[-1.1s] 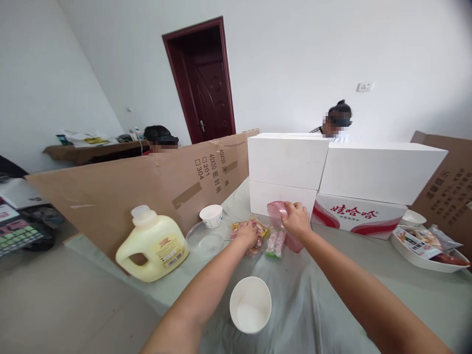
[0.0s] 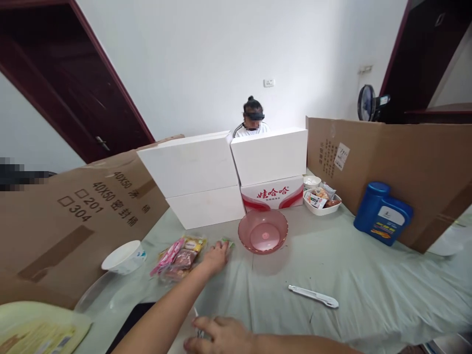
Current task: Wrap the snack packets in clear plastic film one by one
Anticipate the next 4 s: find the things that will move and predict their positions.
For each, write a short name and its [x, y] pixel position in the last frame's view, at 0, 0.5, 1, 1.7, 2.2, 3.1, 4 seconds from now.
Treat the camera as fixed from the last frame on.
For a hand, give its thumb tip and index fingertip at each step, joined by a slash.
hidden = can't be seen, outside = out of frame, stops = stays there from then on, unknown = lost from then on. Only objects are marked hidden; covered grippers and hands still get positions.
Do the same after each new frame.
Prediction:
green-edged snack packet: [224, 248] [237, 282] [255, 296] [255, 296] [256, 294] [257, 296] [258, 306]
white paper bowl: [189, 332] [295, 262] [305, 231] stops
white utility knife: [313, 295] [313, 295] [313, 295] [296, 292] [279, 299] [318, 289] [318, 289]
left hand: [224, 259]/[228, 245] [233, 299]/[241, 283] [255, 260]/[260, 242] [222, 308]/[221, 297] [253, 315]/[262, 300] [244, 303]/[248, 303] [254, 349]/[256, 351]
right hand: outside/[187, 345] [313, 284]/[306, 281] [313, 254]/[310, 240] [299, 297]/[292, 288] [285, 304]/[276, 296] [279, 305]/[277, 280] [282, 323]/[278, 326]

